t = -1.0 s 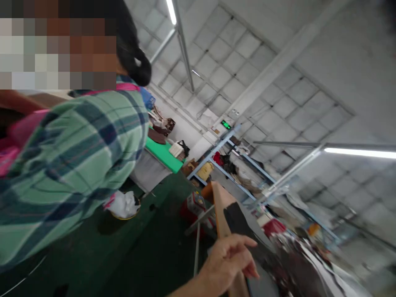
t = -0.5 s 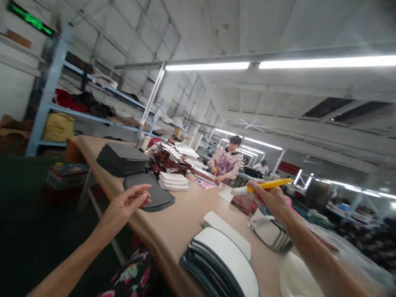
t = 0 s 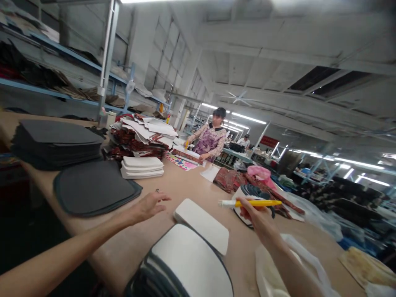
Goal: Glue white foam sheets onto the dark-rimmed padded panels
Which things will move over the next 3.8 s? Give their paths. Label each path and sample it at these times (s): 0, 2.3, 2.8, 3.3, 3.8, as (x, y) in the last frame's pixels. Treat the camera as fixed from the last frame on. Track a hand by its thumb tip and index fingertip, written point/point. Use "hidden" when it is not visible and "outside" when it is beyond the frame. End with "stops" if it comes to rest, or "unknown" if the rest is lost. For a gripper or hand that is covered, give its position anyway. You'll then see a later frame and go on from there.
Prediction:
yellow-handled glue brush: (252, 203) (213, 219) (269, 281) (186, 224) (225, 261)
left hand: (166, 207)/(173, 202) (174, 264)/(184, 265) (168, 264)/(187, 264) (176, 222)/(188, 217) (177, 224)/(189, 221)
right hand: (239, 197)/(237, 201) (203, 217)/(204, 224) (252, 268)/(256, 281) (175, 220)/(175, 229) (207, 253)/(208, 266)

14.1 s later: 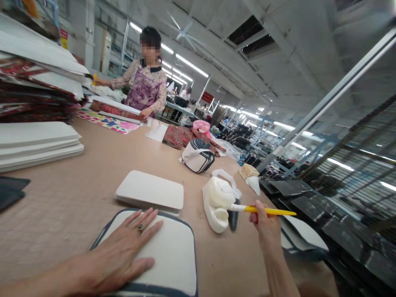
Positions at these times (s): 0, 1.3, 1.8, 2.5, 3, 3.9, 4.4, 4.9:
yellow-handled glue brush: (263, 210) (180, 256) (182, 250) (255, 241) (233, 237) stops
white foam sheet: (155, 250) (155, 250) (155, 250) (155, 250) (155, 250) (155, 250) (149, 254) (128, 258)
stack of dark-rimmed padded panels: (148, 257) (148, 257) (148, 257) (148, 257) (148, 257) (148, 257) (147, 262) (144, 239)
left hand: (150, 265)/(163, 227) (158, 240)/(162, 206) (154, 236)/(167, 227) (152, 237)/(160, 216) (152, 237)/(160, 217) (135, 238)/(144, 214) unknown
right hand: (255, 201)/(250, 207) (161, 269)/(175, 229) (177, 243)/(175, 229) (250, 232)/(246, 229) (237, 239)/(232, 237) (159, 261)/(158, 242) (145, 242)/(153, 242) (136, 284)/(135, 226)

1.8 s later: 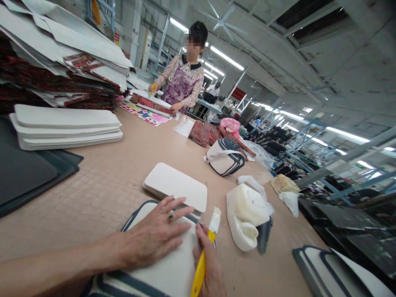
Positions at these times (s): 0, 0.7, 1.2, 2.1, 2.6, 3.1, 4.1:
yellow-handled glue brush: (204, 256) (299, 278) (265, 259) stops
white foam sheet: (164, 252) (164, 252) (164, 252) (164, 252) (170, 250) (153, 258) (145, 257)
stack of dark-rimmed padded panels: (155, 260) (155, 260) (155, 260) (155, 260) (156, 274) (147, 260) (156, 239)
left hand: (178, 233)/(192, 227) (175, 232)/(185, 213) (175, 232)/(184, 213) (162, 232)/(171, 208) unknown
right hand: (199, 245)/(198, 230) (292, 263)/(285, 257) (270, 264)/(262, 259) (182, 262)/(182, 240) (170, 238)/(177, 239) outside/(167, 226) (196, 264)/(215, 213)

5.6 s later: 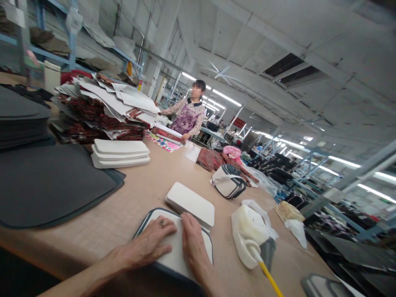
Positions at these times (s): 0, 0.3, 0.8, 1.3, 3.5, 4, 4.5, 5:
white foam sheet: (175, 243) (175, 243) (175, 243) (175, 243) hidden outside outside outside
stack of dark-rimmed padded panels: (173, 252) (173, 252) (173, 252) (173, 252) hidden outside outside outside
left hand: (166, 249)/(177, 234) (165, 248)/(179, 226) (159, 241)/(176, 223) (163, 231)/(172, 211) unknown
right hand: (191, 229)/(184, 216) (186, 240)/(181, 223) (175, 230)/(172, 218) (190, 237)/(195, 217) unknown

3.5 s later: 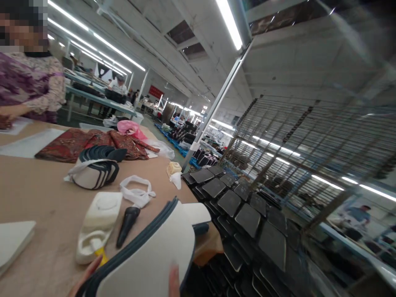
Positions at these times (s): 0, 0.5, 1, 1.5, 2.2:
white foam sheet: hidden (224, 247) (204, 198) (201, 211) (198, 215)
stack of dark-rimmed padded panels: hidden (221, 249) (205, 203) (202, 215) (197, 216)

